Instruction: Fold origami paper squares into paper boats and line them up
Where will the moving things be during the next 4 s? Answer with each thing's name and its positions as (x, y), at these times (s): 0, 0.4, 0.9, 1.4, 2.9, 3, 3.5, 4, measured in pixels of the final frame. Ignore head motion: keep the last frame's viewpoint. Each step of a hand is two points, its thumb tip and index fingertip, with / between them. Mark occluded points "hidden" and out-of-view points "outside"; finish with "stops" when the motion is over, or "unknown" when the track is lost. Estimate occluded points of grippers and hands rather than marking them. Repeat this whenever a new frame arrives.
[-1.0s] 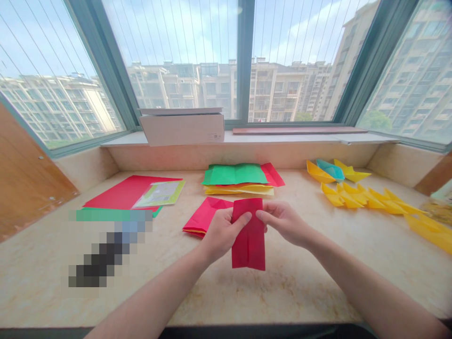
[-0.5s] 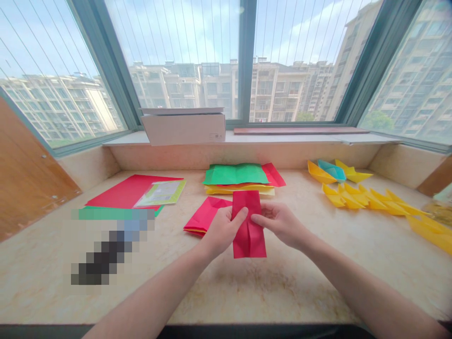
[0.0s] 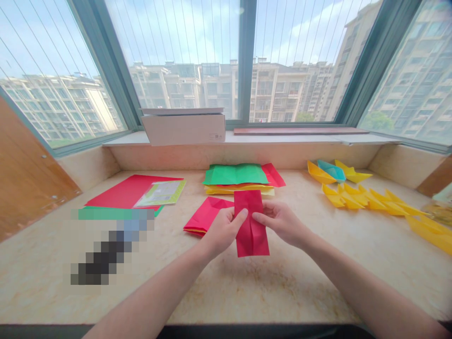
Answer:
red origami paper sheet: (251, 224) (256, 228) (258, 229) (259, 229) (256, 227) (256, 230) (257, 238) (258, 222)
left hand: (251, 211)/(251, 223) (251, 211)/(249, 225) (249, 208)/(250, 212) (242, 207)/(244, 211) (252, 212)/(250, 219) (252, 214)/(250, 219) (252, 214)/(248, 228) (247, 207)/(247, 219)
right hand: (253, 215)/(246, 211) (258, 207)/(251, 217) (260, 205)/(251, 197) (267, 210)/(261, 211) (260, 203)/(257, 211) (258, 206)/(256, 213) (256, 208)/(256, 221) (262, 199)/(258, 207)

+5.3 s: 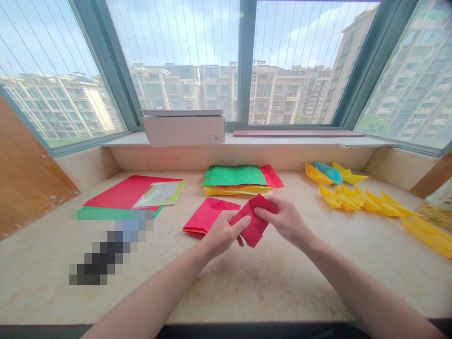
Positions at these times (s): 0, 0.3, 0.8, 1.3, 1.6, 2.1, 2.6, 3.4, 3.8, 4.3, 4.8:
red origami paper sheet: (254, 220) (252, 219) (247, 221) (246, 219) (248, 219) (247, 213) (251, 211) (250, 212) (251, 216) (250, 216) (247, 216)
left hand: (254, 218)/(255, 229) (253, 213)/(254, 223) (254, 215)/(254, 222) (243, 205)/(249, 216) (241, 203)/(251, 217) (242, 202)/(250, 211) (246, 206)/(249, 212) (245, 206)/(247, 213) (246, 210)/(248, 217) (244, 209)/(245, 218) (241, 208)/(241, 219)
right hand: (256, 210)/(254, 206) (257, 211)/(254, 203) (257, 213)/(252, 208) (259, 218)/(243, 209) (260, 218)/(243, 211) (255, 209)/(249, 198) (255, 206)/(253, 200) (254, 206)/(250, 205) (255, 204)/(252, 218) (257, 206)/(247, 220) (254, 209)/(248, 220)

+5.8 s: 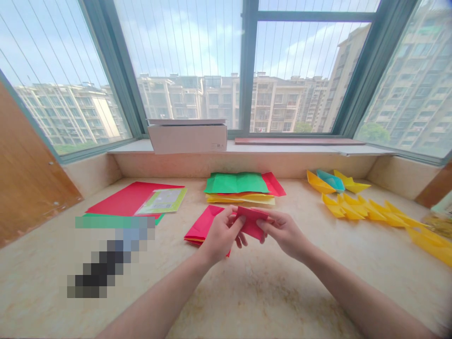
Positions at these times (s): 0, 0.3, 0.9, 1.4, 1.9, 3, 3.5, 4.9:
red origami paper sheet: (251, 223) (249, 225) (248, 218) (249, 220) (252, 220) (251, 217) (253, 237) (250, 225)
left hand: (248, 216)/(247, 217) (247, 218)/(245, 217) (246, 212)/(247, 219) (247, 215)/(241, 226) (250, 217)/(244, 239) (244, 213)/(240, 239) (257, 234)/(250, 252) (250, 235)/(253, 216)
right hand: (258, 222)/(247, 212) (261, 225)/(247, 220) (256, 223)/(250, 214) (254, 219)/(255, 232) (260, 216)/(257, 240) (258, 218)/(264, 242) (256, 223)/(259, 251) (257, 214)/(255, 228)

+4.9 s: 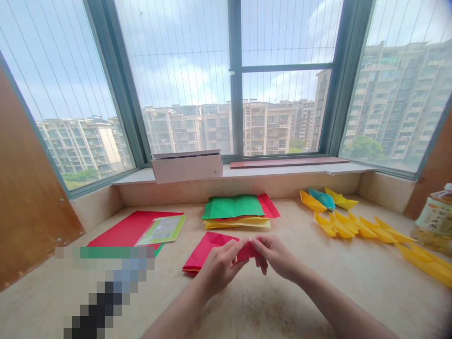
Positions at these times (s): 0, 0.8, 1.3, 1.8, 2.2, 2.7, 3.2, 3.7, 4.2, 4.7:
left hand: (247, 262)/(249, 241) (240, 252)/(242, 230) (238, 250)/(242, 232) (242, 242)/(247, 241) (240, 243)/(241, 239) (232, 240)/(234, 231) (232, 240)/(235, 231) (242, 246)/(247, 244) (235, 244)/(238, 242) (243, 253)/(244, 244)
right hand: (251, 239)/(252, 254) (252, 253)/(246, 242) (257, 242)/(249, 237) (250, 257)/(244, 242) (257, 238)/(250, 242) (265, 228)/(262, 237) (263, 233)/(260, 241) (262, 245)/(253, 229) (261, 250)/(249, 238) (259, 251)/(255, 255)

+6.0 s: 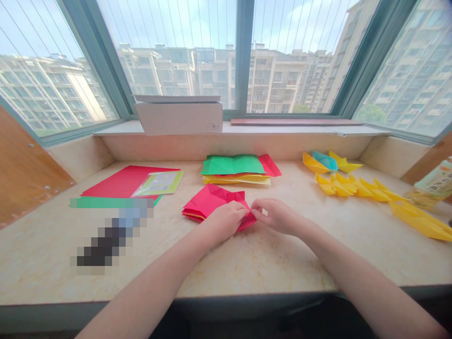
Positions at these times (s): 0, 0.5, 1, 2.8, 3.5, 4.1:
red origami paper sheet: (242, 212) (242, 212) (244, 211) (247, 214) (251, 213) (257, 217)
left hand: (244, 219)/(251, 220) (244, 218)/(249, 217) (245, 218)/(251, 210) (245, 218)/(250, 215) (250, 224)/(254, 228) (259, 236)/(266, 234)
right hand: (255, 213)/(253, 216) (255, 213)/(251, 212) (259, 208)/(252, 206) (259, 211)/(254, 219) (262, 204)/(258, 213) (262, 210)/(250, 200)

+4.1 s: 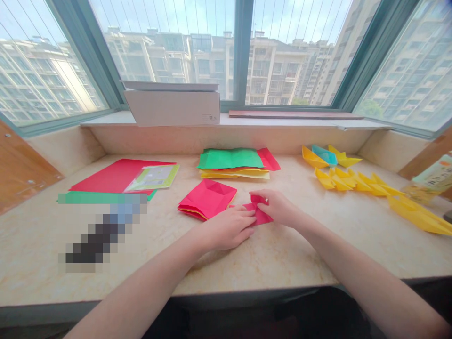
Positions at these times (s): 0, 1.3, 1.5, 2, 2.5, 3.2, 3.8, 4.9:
red origami paper sheet: (255, 212) (254, 216) (254, 216) (254, 216) (256, 214) (251, 207) (249, 205) (247, 206)
left hand: (257, 232)/(264, 229) (251, 219)/(255, 221) (250, 219)/(256, 216) (250, 219)/(257, 215) (249, 219)/(258, 217) (246, 217)/(251, 216) (247, 218)/(253, 217) (248, 218)/(255, 214)
right hand: (261, 205)/(248, 195) (254, 200)/(250, 203) (254, 201)/(250, 203) (253, 203)/(250, 205) (255, 202)/(249, 191) (266, 202)/(258, 201) (260, 203)/(260, 207) (261, 215)/(256, 220)

